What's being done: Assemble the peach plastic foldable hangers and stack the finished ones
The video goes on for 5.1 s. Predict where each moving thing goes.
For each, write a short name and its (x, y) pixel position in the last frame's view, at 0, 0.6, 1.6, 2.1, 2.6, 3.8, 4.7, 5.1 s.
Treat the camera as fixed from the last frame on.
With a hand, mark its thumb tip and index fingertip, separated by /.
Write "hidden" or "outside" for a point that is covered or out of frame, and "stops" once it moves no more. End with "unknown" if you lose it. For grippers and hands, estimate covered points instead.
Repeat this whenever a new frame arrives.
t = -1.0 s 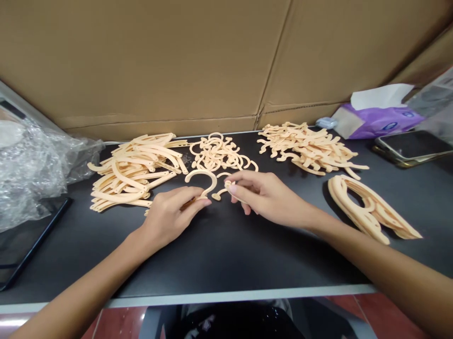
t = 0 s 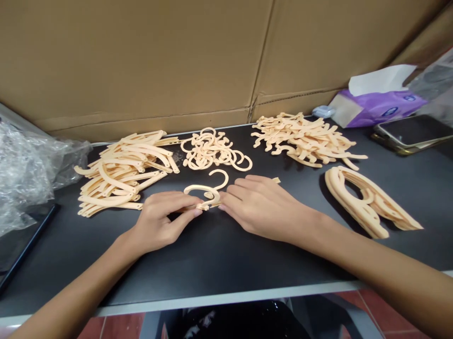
peach hanger body with hook: (202, 205) (206, 211) (207, 215) (208, 214) (206, 211) (206, 191) (209, 186) (211, 185)
left hand: (199, 209)/(203, 208) (203, 213)/(210, 214) (205, 217)/(211, 216) (205, 215)/(208, 215) (205, 212)/(206, 214) (198, 206)/(198, 201) (194, 214)/(204, 204) (203, 287)/(204, 240)
right hand: (226, 204)/(226, 204) (230, 202)/(228, 205) (224, 204)/(223, 209) (221, 206)/(222, 209) (221, 203)/(223, 208) (220, 193)/(222, 199) (231, 198)/(234, 197) (256, 263)/(250, 217)

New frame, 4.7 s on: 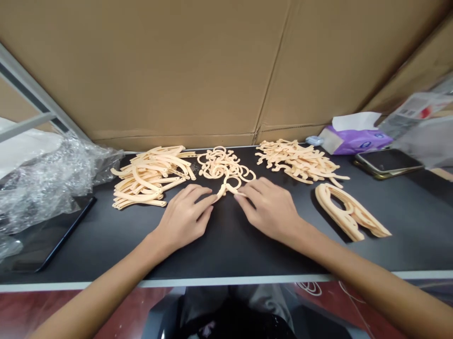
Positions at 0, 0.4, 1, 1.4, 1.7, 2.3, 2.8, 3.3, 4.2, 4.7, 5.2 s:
peach hanger body with hook: (222, 190) (224, 190) (224, 190) (224, 190) (224, 190) (224, 190) (224, 188) (223, 196) (216, 192) (209, 192) (200, 184)
peach curved hanger arm: (249, 196) (251, 195) (251, 195) (251, 195) (251, 195) (251, 195) (251, 195) (254, 189) (248, 188) (243, 195) (233, 187)
small wavy peach hanger end clip: hidden hidden hidden hidden hidden hidden hidden hidden hidden (309, 168) (261, 160)
left hand: (211, 209)/(218, 203) (214, 272)/(217, 231) (218, 270)/(215, 228) (218, 269)/(215, 228) (217, 268)/(216, 228) (215, 258)/(214, 226) (220, 199)/(211, 200) (214, 196)/(212, 195) (213, 196)/(214, 204) (217, 196)/(200, 207) (210, 186)/(191, 202)
right hand: (240, 198)/(242, 200) (259, 256)/(255, 218) (255, 261)/(256, 217) (255, 261)/(255, 217) unknown

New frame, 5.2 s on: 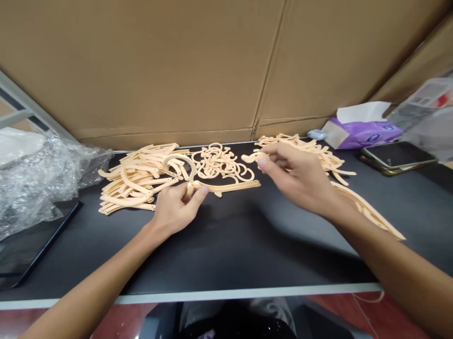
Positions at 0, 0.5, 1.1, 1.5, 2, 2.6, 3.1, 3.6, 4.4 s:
peach curved hanger arm: (229, 187) (225, 188) (225, 189) (224, 189) (225, 196) (225, 192) (224, 191) (224, 196) (224, 196)
small wavy peach hanger end clip: (259, 158) (271, 171) (267, 190) (267, 192) (268, 202) (271, 199) (272, 198) (276, 204) (279, 209)
right hand: (262, 160)/(260, 163) (260, 174)/(268, 188) (259, 188)/(266, 198) (259, 193)/(262, 200) (257, 200)/(261, 209) (257, 189)/(257, 205) (257, 187)/(261, 204) (259, 194)/(262, 213) (260, 198)/(259, 215)

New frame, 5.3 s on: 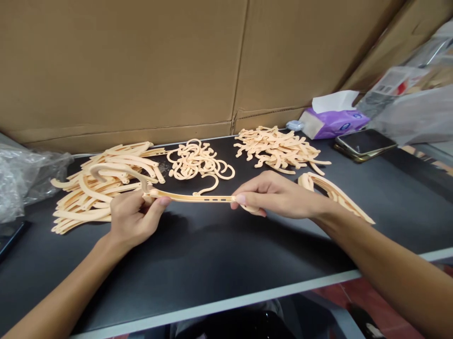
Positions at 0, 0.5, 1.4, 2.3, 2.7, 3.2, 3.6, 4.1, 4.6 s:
peach hanger body with hook: (149, 194) (149, 191) (140, 185) (147, 254) (158, 241) (155, 249) (158, 246) (156, 248) (155, 253)
peach curved hanger arm: (193, 199) (192, 193) (188, 200) (192, 231) (201, 221) (197, 224) (195, 227) (195, 228) (195, 233)
small wavy peach hanger end clip: (250, 208) (249, 204) (251, 217) (243, 219) (250, 204) (244, 211) (240, 215) (241, 216) (242, 222)
left hand: (168, 195)/(149, 216) (164, 191)/(163, 195) (158, 179)/(156, 198) (212, 218)/(219, 227) (225, 211)/(225, 228) (223, 213)/(215, 228) (222, 216)/(208, 235) (221, 215)/(209, 235) (216, 220)/(207, 235)
right hand: (234, 199)/(245, 218) (232, 191)/(245, 212) (228, 206)/(224, 223) (226, 214)/(242, 231) (237, 207)/(247, 216) (234, 210)/(248, 218) (230, 214)/(247, 221) (231, 215)/(249, 221) (233, 221)/(253, 225)

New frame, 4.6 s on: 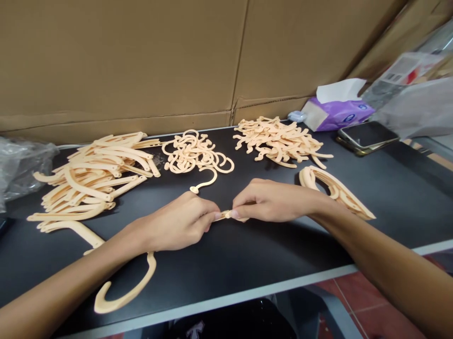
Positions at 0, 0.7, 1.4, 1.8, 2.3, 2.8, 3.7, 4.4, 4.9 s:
peach hanger body with hook: (150, 252) (147, 245) (147, 246) (147, 243) (148, 245) (150, 246) (147, 245) (148, 249) (148, 249)
left hand: (215, 216)/(205, 231) (213, 218)/(205, 235) (217, 217)/(206, 236) (219, 215)/(206, 235) (219, 220)/(206, 236) (224, 226)/(212, 245) (222, 226)/(217, 241) (226, 227)/(207, 246) (226, 227)/(206, 245)
right hand: (232, 217)/(253, 221) (234, 214)/(255, 216) (231, 215)/(249, 223) (230, 215)/(248, 223) (235, 218)/(254, 225) (233, 212)/(253, 221) (240, 222)/(253, 229) (238, 222)/(249, 231) (235, 220)/(241, 229)

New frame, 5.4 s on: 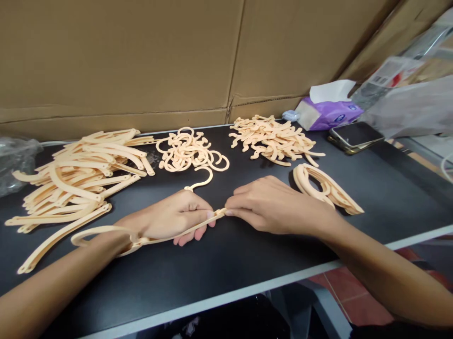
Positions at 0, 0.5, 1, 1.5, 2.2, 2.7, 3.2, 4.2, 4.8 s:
peach hanger body with hook: (138, 243) (138, 240) (158, 159) (175, 165) (188, 173) (185, 174) (185, 174) (185, 174) (185, 170)
peach curved hanger arm: (183, 233) (180, 230) (203, 168) (212, 175) (216, 177) (219, 179) (219, 179) (219, 179) (220, 174)
small wavy peach hanger end clip: (234, 213) (233, 209) (260, 168) (258, 174) (260, 172) (261, 171) (261, 171) (261, 171) (263, 164)
left hand: (220, 219)/(206, 237) (222, 218)/(200, 237) (171, 137)/(181, 157) (172, 181)/(168, 166) (171, 260)/(175, 224) (176, 273)/(179, 226) (174, 274)/(177, 234) (166, 197)/(167, 186) (163, 199)/(166, 194)
right hand: (229, 211)/(236, 219) (225, 210)/(215, 208) (241, 167)/(238, 175) (242, 170)/(242, 179) (241, 171)/(235, 173) (232, 256)/(226, 211) (239, 260)/(229, 217) (274, 196)/(261, 190) (276, 146)/(269, 147)

